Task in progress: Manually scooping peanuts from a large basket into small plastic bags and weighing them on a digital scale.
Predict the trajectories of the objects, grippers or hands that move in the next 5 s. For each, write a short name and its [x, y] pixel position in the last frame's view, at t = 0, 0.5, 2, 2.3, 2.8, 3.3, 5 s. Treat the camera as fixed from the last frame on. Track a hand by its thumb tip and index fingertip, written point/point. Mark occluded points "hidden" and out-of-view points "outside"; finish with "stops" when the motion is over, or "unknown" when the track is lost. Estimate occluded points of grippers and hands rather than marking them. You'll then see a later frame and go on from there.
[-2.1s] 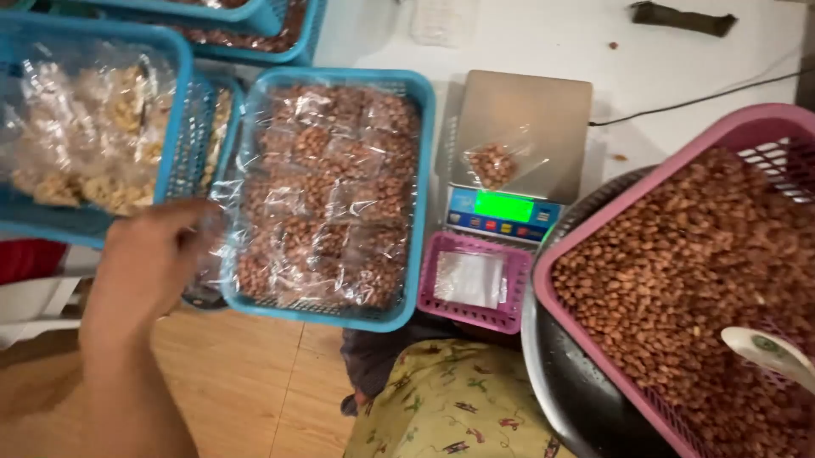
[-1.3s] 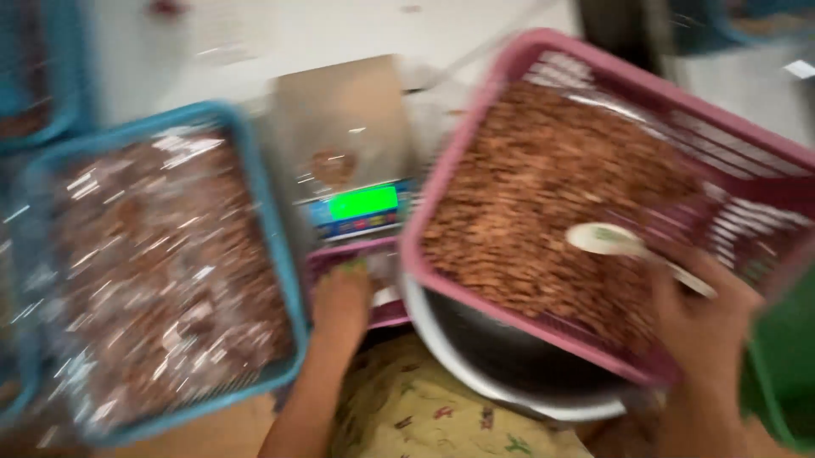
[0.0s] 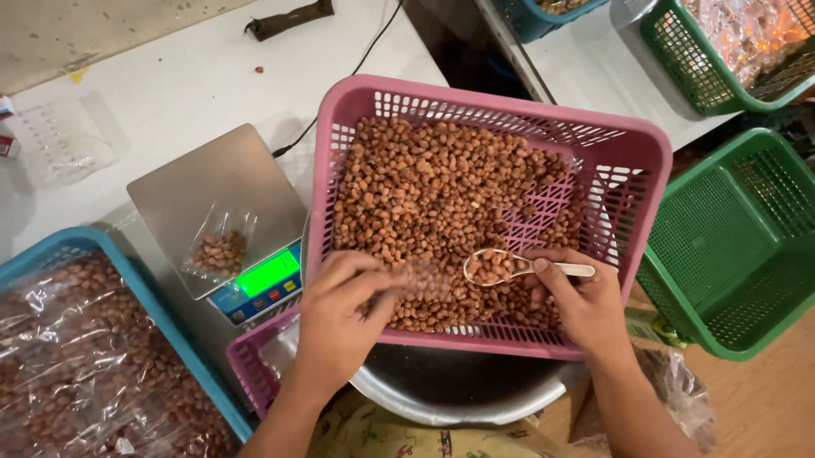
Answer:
white plastic spoon: [522, 267] [556, 269] [559, 234] [537, 244] [561, 242] [529, 251] [523, 236]
small clear peanut bag: [414, 280] [454, 276] [448, 286] [468, 287] [173, 192] [217, 226] hidden
left hand: [397, 287]/[403, 276] [449, 268]/[448, 259] [457, 315]/[455, 257] [478, 318]/[469, 256] [234, 200]/[232, 230] [235, 213]/[227, 229] [207, 381]/[177, 370]
right hand: [538, 263]/[525, 257] [571, 263]/[563, 255] [575, 242]/[567, 233] [565, 268]/[552, 262] [579, 244]/[579, 236] [542, 251]/[539, 243] [547, 238]/[538, 234]

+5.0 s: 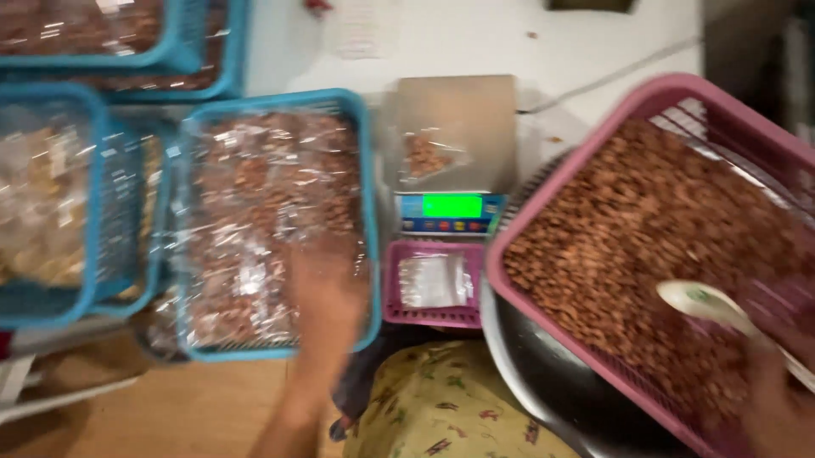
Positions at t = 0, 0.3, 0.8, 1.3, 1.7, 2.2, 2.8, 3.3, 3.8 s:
white plastic spoon: [726, 313] [735, 331] [679, 322] [705, 326] [739, 342] outside [814, 339] [779, 337] [658, 315]
small clear peanut bag: hidden hidden [522, 248] [613, 294] [667, 310] [687, 313] [619, 310] [444, 123] [480, 155]
left hand: [375, 263]/[363, 241] [429, 279]/[429, 283] [514, 269]/[500, 238] [609, 274]/[618, 276] [668, 308]/[667, 297] [689, 350]/[699, 311] [630, 292]/[642, 290] [462, 125]/[449, 116] [483, 182]/[446, 102]
right hand: [758, 330]/[747, 320] [759, 342]/[760, 330] [676, 316]/[657, 310] [733, 329]/[721, 318] [763, 351]/[757, 335] outside outside [809, 355]/[809, 337] [671, 328]/[669, 314]

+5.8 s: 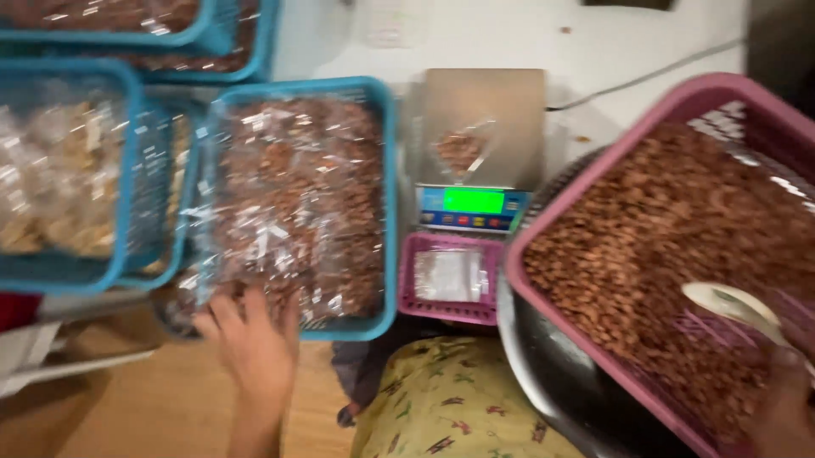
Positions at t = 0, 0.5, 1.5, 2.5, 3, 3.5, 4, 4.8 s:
white plastic spoon: [754, 317] [756, 374] [763, 349] [691, 320] [723, 331] [813, 343] [767, 333] [721, 313]
small clear peanut bag: hidden hidden [678, 298] [629, 252] [636, 303] [694, 325] [463, 111] [247, 247]
left hand: [297, 292]/[258, 299] [463, 254]/[455, 254] [652, 288]/[648, 290] [627, 288]/[622, 241] [617, 329]/[641, 297] [677, 359]/[694, 310] [488, 113]/[459, 134] [240, 230]/[248, 210]
right hand: [785, 347]/[778, 327] [779, 387]/[777, 377] [802, 357]/[784, 342] [706, 331]/[705, 320] [748, 341]/[731, 330] outside [790, 347]/[789, 339] [752, 324]/[753, 316]

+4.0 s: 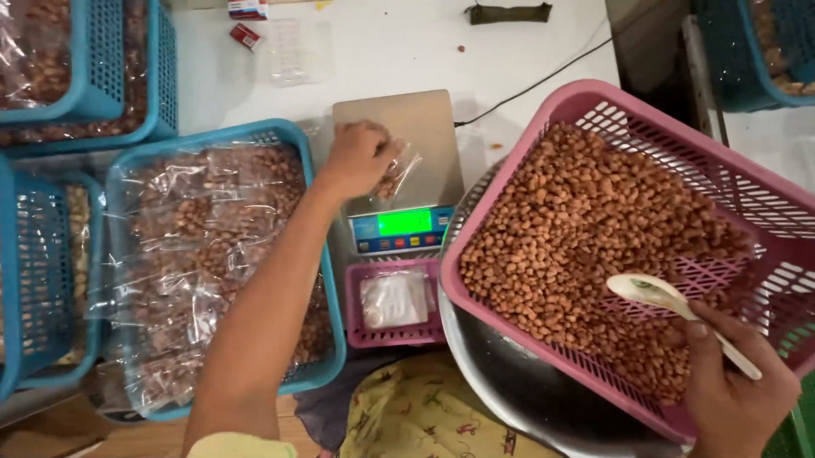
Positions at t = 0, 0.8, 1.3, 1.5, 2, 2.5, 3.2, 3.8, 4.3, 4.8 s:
white plastic spoon: [678, 305] [644, 290] [645, 291] [649, 294] [653, 326] [624, 296] [684, 321] [753, 315] [705, 306] [667, 310]
small clear peanut bag: [376, 142] [164, 322] [180, 309] [166, 306] hidden hidden hidden hidden hidden hidden
small clear peanut bag: hidden hidden hidden hidden [417, 250] [476, 266] [579, 294] [606, 297] [442, 222] [360, 127]
left hand: [402, 140]/[379, 163] [153, 306]/[159, 282] [269, 295]/[229, 288] [374, 298]/[356, 288] [414, 254]/[387, 279] [475, 274]/[459, 257] [579, 291]/[572, 278] [618, 323]/[630, 284] [455, 231]/[461, 237] [366, 130]/[368, 111]
right hand: [697, 315]/[696, 308] [669, 296]/[670, 288] [669, 302]/[663, 291] [674, 303]/[668, 290] [668, 333]/[665, 327] [631, 301]/[623, 290] [705, 321]/[694, 311] [774, 346]/[776, 333] [728, 320]/[731, 311] [684, 321]/[686, 312]

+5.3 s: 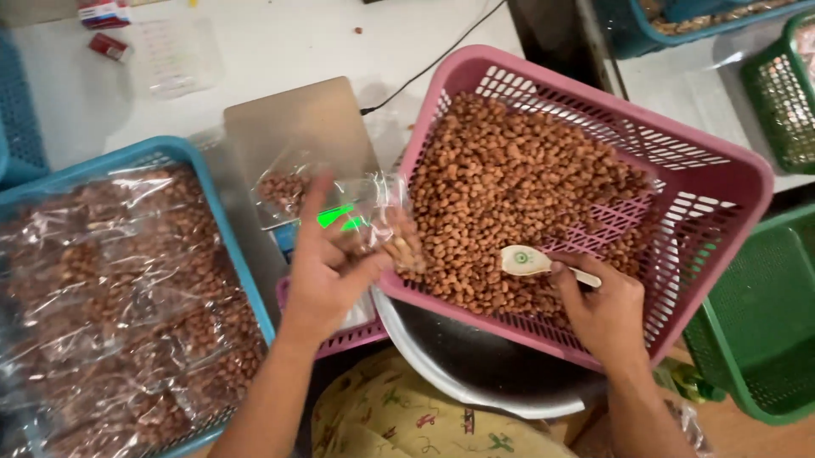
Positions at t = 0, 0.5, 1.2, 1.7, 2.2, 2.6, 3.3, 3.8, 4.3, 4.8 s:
white plastic spoon: [545, 263] [570, 260] [560, 277] [584, 272] [616, 257] [603, 249] [581, 245] [620, 276] [552, 257] [573, 261]
small clear peanut bag: [386, 232] [435, 253] [449, 260] [485, 273] [509, 268] [222, 341] [119, 422] hidden hidden hidden
small clear peanut bag: hidden hidden hidden hidden hidden hidden hidden hidden [411, 244] [485, 272]
left hand: [393, 260]/[331, 176] [442, 284]/[421, 205] [461, 289]/[454, 228] [487, 306]/[488, 239] [513, 295]/[515, 224] [273, 329]/[291, 316] [213, 384]/[174, 394] [338, 290]/[323, 295] [410, 266]/[382, 247] [477, 252]/[489, 249]
right hand: [558, 267]/[556, 263] [579, 273]/[570, 265] [564, 279]/[559, 273] [593, 278]/[586, 273] [640, 282]/[629, 275] [631, 265]/[624, 256] [605, 257]/[603, 246] [639, 281]/[637, 271] [547, 256]/[538, 249] [594, 258]/[583, 248]

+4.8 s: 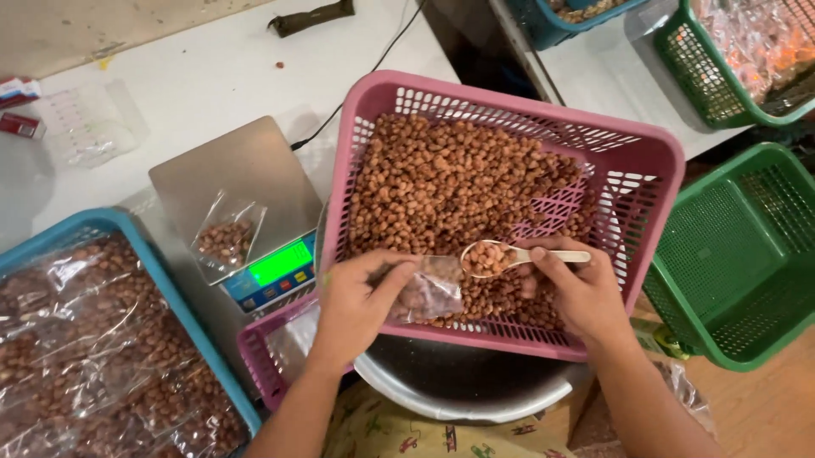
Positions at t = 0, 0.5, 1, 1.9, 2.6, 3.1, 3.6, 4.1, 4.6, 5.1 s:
white plastic spoon: [517, 257] [545, 261] [613, 230] [559, 231] [493, 264] [493, 270] [552, 237] [570, 241] [528, 252] [524, 258]
small clear peanut bag: [427, 288] [498, 269] [497, 265] [217, 200] [333, 271] [387, 280] [448, 287] [437, 301] [221, 208] [218, 194]
left hand: [416, 269]/[427, 264] [492, 288]/[491, 257] [504, 287]/[514, 242] [229, 180]/[202, 217] [349, 290]/[282, 218] [414, 317]/[379, 240] [458, 313]/[451, 254] [434, 286]/[446, 275] [226, 187]/[231, 194] [219, 182]/[227, 188]
right hand: [535, 250]/[525, 242] [553, 263]/[546, 250] [631, 248]/[630, 237] [574, 236]/[574, 225] [505, 270]/[498, 258] [498, 274]/[494, 272] [571, 241]/[564, 234] [594, 255]/[589, 243] [546, 257]/[541, 248] [540, 263]/[533, 253]

